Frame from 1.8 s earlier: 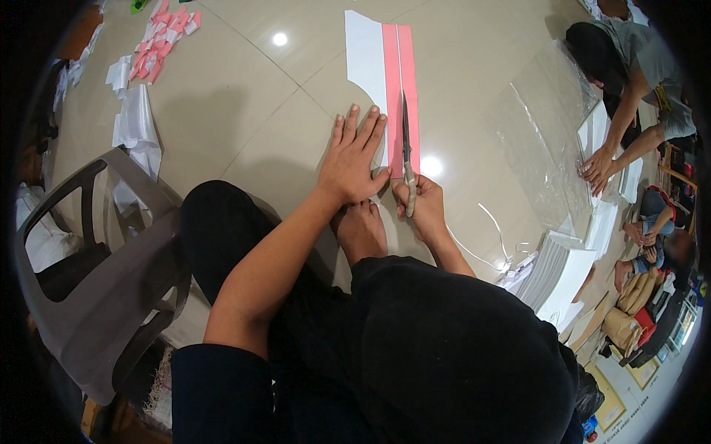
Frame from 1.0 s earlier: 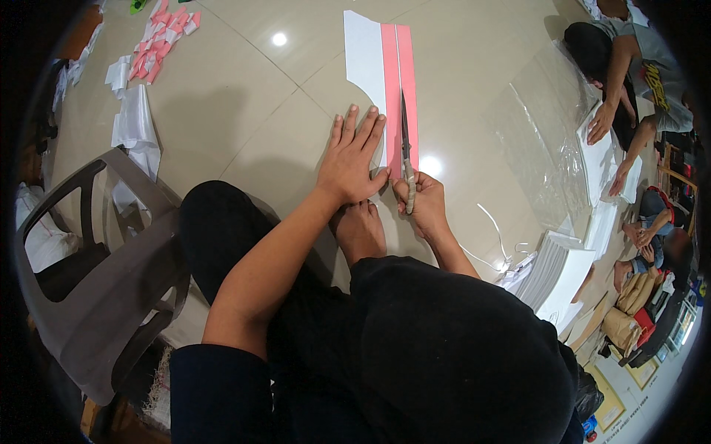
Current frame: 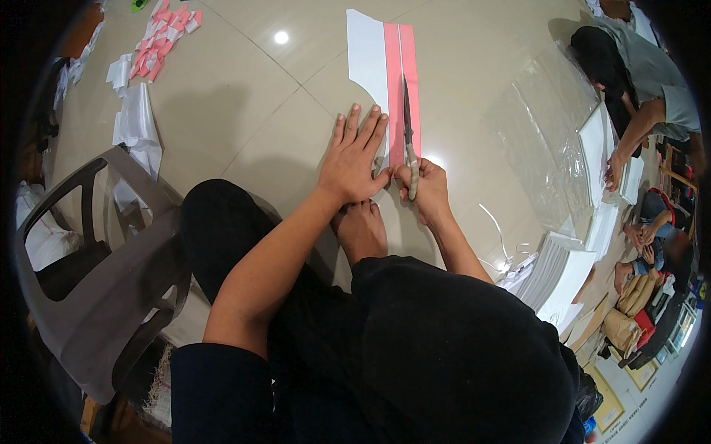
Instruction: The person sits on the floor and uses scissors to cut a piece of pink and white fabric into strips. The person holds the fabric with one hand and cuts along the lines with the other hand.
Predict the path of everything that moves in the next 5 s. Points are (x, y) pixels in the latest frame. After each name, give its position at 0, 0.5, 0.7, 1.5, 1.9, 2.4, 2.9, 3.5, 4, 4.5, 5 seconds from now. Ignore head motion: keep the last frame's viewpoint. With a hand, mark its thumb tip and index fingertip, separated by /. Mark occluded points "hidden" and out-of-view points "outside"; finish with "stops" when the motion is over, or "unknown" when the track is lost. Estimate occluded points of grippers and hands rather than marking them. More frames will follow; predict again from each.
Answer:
large metal scissors: (409, 139) (409, 132) (410, 130) (409, 120) (409, 116) (408, 111) (409, 104) (409, 101) (409, 93) (409, 92) (408, 85)
right hand: (396, 164)/(399, 168) (396, 156)/(400, 161) (397, 158)/(402, 162) (397, 145)/(404, 153) (396, 140)/(403, 149) (396, 135)/(405, 144) (398, 129)/(405, 136) (397, 123)/(406, 132) (398, 114)/(406, 123) (398, 116)/(406, 124) (396, 107)/(404, 114)

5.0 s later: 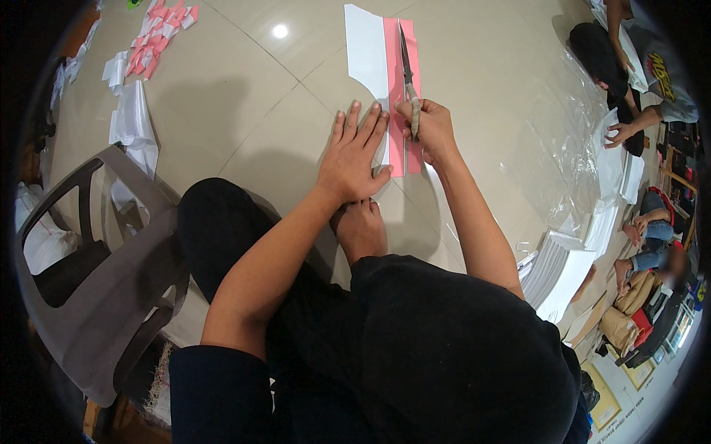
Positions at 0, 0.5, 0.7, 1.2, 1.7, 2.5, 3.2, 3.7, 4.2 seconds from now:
large metal scissors: (409, 81) (409, 81) (410, 77) (409, 74) (411, 70) (412, 69) (486, 169) (480, 176) (479, 178)
pink fabric strip: (418, 91) (418, 91) (418, 91) (418, 91) (418, 91) (416, 77) (455, 137) (339, 63) hidden
right hand: (396, 103)/(404, 111) (395, 102)/(405, 110) (397, 99)/(404, 107) (399, 98)/(406, 105) (401, 92)/(407, 101) (403, 94)/(411, 99) (466, 185)/(473, 196) (466, 195)/(470, 202) (459, 198)/(459, 203)

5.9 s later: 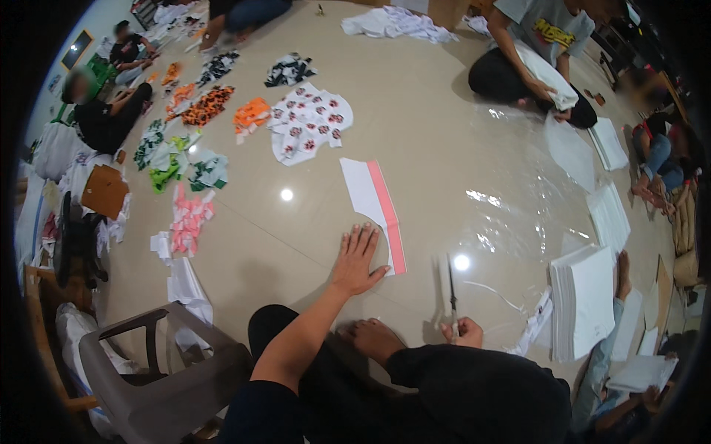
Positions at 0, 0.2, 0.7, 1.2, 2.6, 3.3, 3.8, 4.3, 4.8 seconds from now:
large metal scissors: (453, 304) (449, 304) (442, 311) (438, 316) (426, 311) stops
left hand: (388, 268)/(375, 230) (399, 272)/(384, 234) (399, 270)/(393, 235) (402, 273)/(394, 237) (401, 269)/(395, 233) stops
right hand: (442, 326)/(452, 332) (439, 326)/(449, 332) (433, 338)/(446, 341) (430, 342)/(441, 343) (418, 336)/(426, 343) stops

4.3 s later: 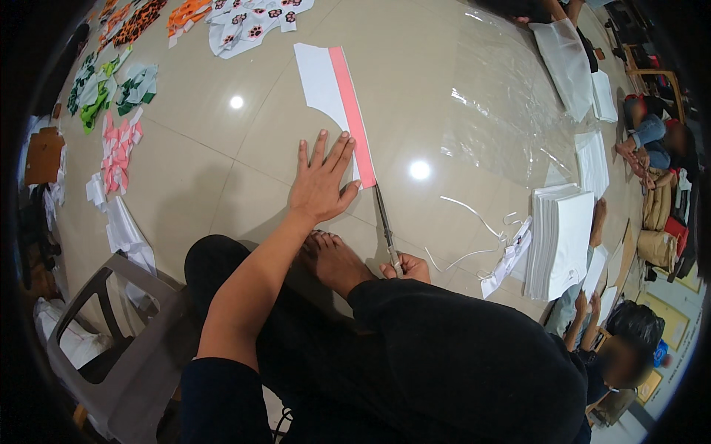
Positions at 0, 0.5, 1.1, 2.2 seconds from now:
right hand: (381, 264)/(390, 273) (381, 260)/(390, 268) (380, 256)/(389, 263) (378, 249)/(387, 256)

